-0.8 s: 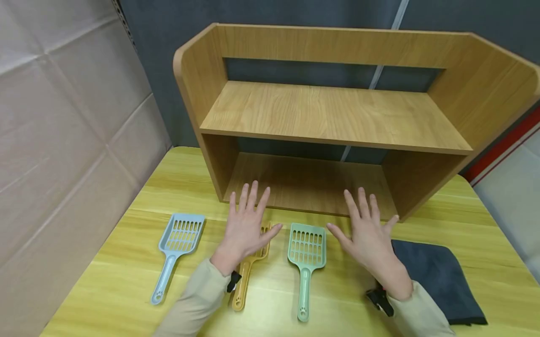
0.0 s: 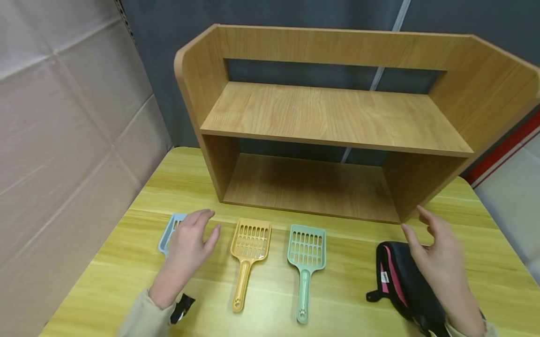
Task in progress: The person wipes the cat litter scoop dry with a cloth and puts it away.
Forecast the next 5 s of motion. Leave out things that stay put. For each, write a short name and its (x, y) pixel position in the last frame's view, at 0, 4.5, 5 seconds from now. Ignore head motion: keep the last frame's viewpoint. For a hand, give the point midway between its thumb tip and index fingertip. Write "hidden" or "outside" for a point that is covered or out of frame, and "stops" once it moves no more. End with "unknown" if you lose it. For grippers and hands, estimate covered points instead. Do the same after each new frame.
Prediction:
light blue litter scoop: (169, 240) (222, 234) (245, 231)
left hand: (215, 220) (211, 268) (233, 264)

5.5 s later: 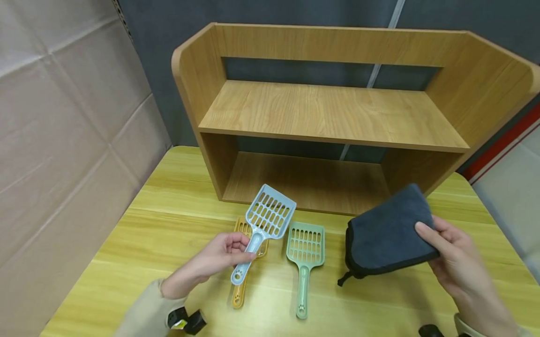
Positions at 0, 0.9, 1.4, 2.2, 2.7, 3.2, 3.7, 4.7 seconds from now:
light blue litter scoop: (264, 224) (300, 217) (305, 210) (306, 211) (307, 210) (311, 214) (312, 221) (313, 203)
dark grey cloth with pink lining: (391, 234) (339, 222) (329, 214) (330, 210) (331, 209) (337, 203) (334, 204) (351, 208)
left hand: (252, 258) (289, 254) (303, 255) (304, 253) (305, 252) (300, 250) (299, 253) (305, 241)
right hand: (417, 224) (350, 213) (329, 203) (328, 197) (332, 195) (341, 194) (333, 193) (367, 197)

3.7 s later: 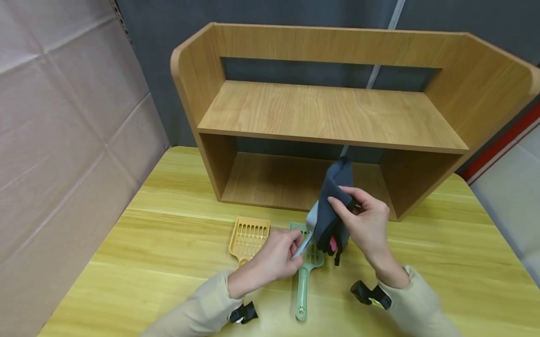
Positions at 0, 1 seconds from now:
light blue litter scoop: (311, 222) (313, 204)
dark grey cloth with pink lining: (334, 205) (351, 209)
left hand: (299, 255) (305, 242)
right hand: (333, 194) (367, 198)

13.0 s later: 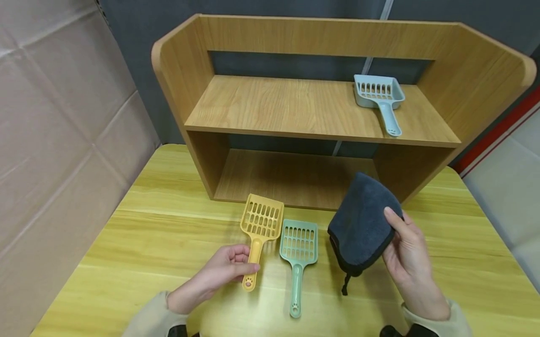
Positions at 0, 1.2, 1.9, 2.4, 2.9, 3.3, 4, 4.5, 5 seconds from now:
yellow litter scoop: (260, 230) (309, 215) (310, 214) (308, 214) (309, 217) (308, 216) (313, 226) (314, 236) (315, 235)
dark grey cloth with pink lining: (363, 223) (342, 214) (329, 210) (328, 208) (329, 208) (329, 206) (333, 210) stops
left hand: (258, 268) (308, 258) (314, 257) (312, 258) (312, 261) (312, 260) (311, 264) (309, 268) (307, 269)
right hand: (388, 207) (351, 198) (323, 198) (321, 201) (323, 201) (324, 199) (331, 197) (322, 192) (324, 193)

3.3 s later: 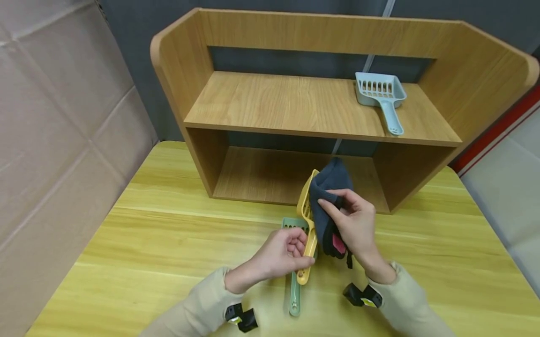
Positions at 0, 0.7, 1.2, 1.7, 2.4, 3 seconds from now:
yellow litter scoop: (308, 214) (313, 225) (315, 235) (315, 234) (315, 237) (316, 210)
dark grey cloth with pink lining: (330, 205) (334, 209) (332, 210) (334, 210) (332, 207) (357, 201)
left hand: (312, 259) (311, 262) (309, 267) (307, 267) (307, 269) (310, 254)
right hand: (324, 198) (332, 196) (323, 191) (325, 192) (324, 197) (373, 185)

